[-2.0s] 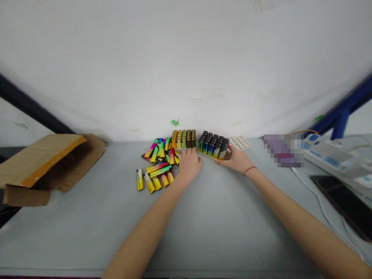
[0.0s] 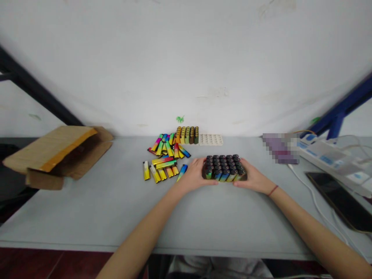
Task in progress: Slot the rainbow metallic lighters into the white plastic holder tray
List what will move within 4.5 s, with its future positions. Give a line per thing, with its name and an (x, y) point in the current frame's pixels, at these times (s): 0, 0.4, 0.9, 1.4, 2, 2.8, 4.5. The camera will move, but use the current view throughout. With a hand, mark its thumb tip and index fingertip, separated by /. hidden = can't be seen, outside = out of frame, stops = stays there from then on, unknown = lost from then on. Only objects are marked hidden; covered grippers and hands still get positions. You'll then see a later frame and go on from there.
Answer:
bunch of red and green rainbow lighters: (208, 167) (208, 165) (208, 164) (176, 149) (149, 154) (147, 155) hidden
pink and gold lighter: hidden hidden hidden (204, 157) (174, 151) (174, 155) (174, 155)
left hand: (217, 184)/(211, 160) (215, 178)/(211, 155) (210, 169)/(206, 155) (181, 147)/(175, 142) (154, 153)/(148, 152) (152, 156)/(141, 155) (224, 185)/(222, 163)
right hand: (231, 184)/(229, 158) (236, 177)/(239, 145) (209, 169)/(206, 155) (205, 153)/(201, 155) (173, 145)/(175, 145) (176, 177)/(182, 165) (219, 179)/(214, 170)

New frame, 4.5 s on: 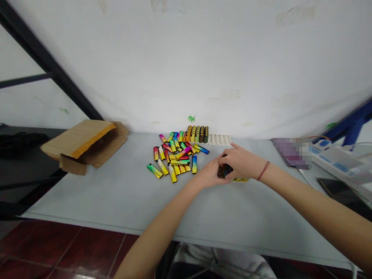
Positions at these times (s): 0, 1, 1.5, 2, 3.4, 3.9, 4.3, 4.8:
white plastic holder tray: (235, 175) (235, 175) (230, 174) (229, 176) (225, 173) stops
bunch of blue and green rainbow lighters: (223, 170) (221, 166) (219, 165) (219, 164) (203, 149) (169, 128) (173, 131) (169, 135)
left hand: (232, 183)/(231, 162) (225, 174)/(225, 159) (223, 171)/(223, 161) (223, 168)/(221, 160) (207, 147)/(201, 143) (175, 132)/(170, 133) (179, 132)/(172, 134) (174, 135)/(172, 133)
right hand: (227, 177)/(222, 168) (227, 170)/(222, 151) (232, 184)/(234, 159) (232, 184)/(234, 161) stops

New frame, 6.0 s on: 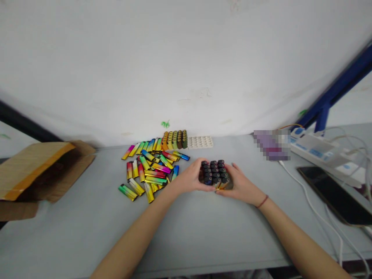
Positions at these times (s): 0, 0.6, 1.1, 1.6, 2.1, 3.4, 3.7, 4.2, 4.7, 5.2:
bunch of pink and blue rainbow lighters: (203, 170) (197, 155) (197, 166) (192, 169) (188, 158) hidden hidden hidden hidden hidden
bunch of rainbow metallic lighters: hidden hidden hidden hidden hidden (210, 180) (206, 176) (144, 155) (146, 162) hidden
left hand: (214, 192)/(210, 164) (195, 150)/(199, 151) (204, 167)/(205, 166) (200, 176)/(201, 170) (190, 160)/(188, 158) (199, 184)/(196, 162) (212, 183)/(210, 176) (147, 155)/(146, 159) (150, 160)/(143, 155) (201, 180)/(199, 157)

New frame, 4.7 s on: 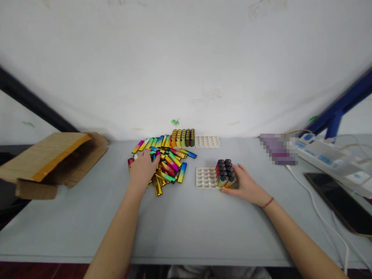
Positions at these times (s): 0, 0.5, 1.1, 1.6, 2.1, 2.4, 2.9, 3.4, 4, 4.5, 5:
bunch of pink and red rainbow lighters: hidden (220, 167) (217, 165) (208, 164) (205, 154) (210, 166) (209, 160) (145, 137) (152, 140) (148, 141) hidden
left hand: (158, 155)/(151, 150) (208, 177)/(206, 155) (216, 170)/(223, 165) (214, 169)/(216, 167) (210, 154)/(210, 154) (216, 174)/(214, 172) (214, 161)/(212, 157) (149, 138)/(145, 137) (155, 139)/(152, 141) (154, 140)/(153, 142) (160, 142)/(158, 135)

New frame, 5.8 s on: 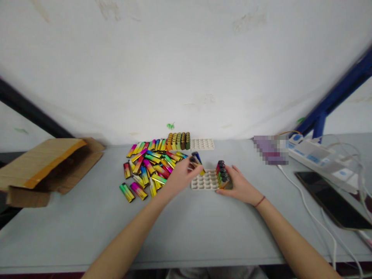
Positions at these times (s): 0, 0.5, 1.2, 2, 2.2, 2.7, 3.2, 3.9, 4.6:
bunch of blue and gold rainbow lighters: (197, 162) (155, 154) hidden hidden hidden hidden hidden hidden hidden
bunch of green and gold rainbow lighters: (223, 177) (223, 177) (223, 177) (224, 177) (226, 174) (231, 172) (190, 164) (146, 144) (141, 145)
left hand: (202, 166)/(199, 167) (159, 155)/(153, 156) (173, 157)/(166, 149) (210, 181)/(214, 171) (212, 182)/(215, 175) (213, 181)/(217, 171) (196, 172)/(198, 165) (149, 142)/(145, 144) (146, 145)/(138, 141)
right hand: (216, 191)/(217, 167) (216, 191)/(217, 168) (216, 191)/(217, 167) (215, 179)/(228, 179) (216, 173)/(226, 175) (223, 168)/(230, 176) (188, 161)/(195, 163) (231, 183)/(235, 177) (224, 180)/(231, 173)

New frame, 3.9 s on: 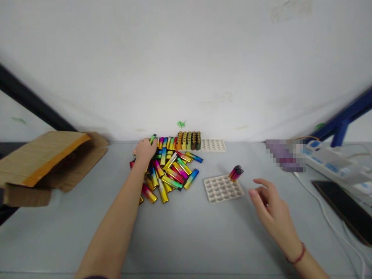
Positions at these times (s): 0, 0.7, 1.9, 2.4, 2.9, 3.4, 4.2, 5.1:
white plastic holder tray: (223, 188) (223, 188) (223, 193) (216, 192) stops
magenta and gold lighter: (234, 172) (234, 172) (227, 175) (212, 174) (194, 166) (184, 162) (162, 157) (157, 160)
red-pink and gold lighter: (238, 174) (238, 174) (235, 180) (224, 183) (219, 180) (209, 169) (207, 165) (199, 156)
left hand: (156, 140)/(151, 141) (153, 142)/(144, 137) (217, 183)/(221, 168) (212, 183)/(216, 176) (200, 169)/(199, 167) (188, 164)/(188, 163) (163, 158)/(161, 155) (159, 159)/(158, 156)
right hand: (250, 191)/(251, 183) (239, 185)/(243, 178) (220, 178)/(227, 186) (211, 183)/(211, 178) (208, 179)/(212, 177) (204, 169)/(212, 175) (201, 166)/(209, 171) (193, 156)/(200, 161)

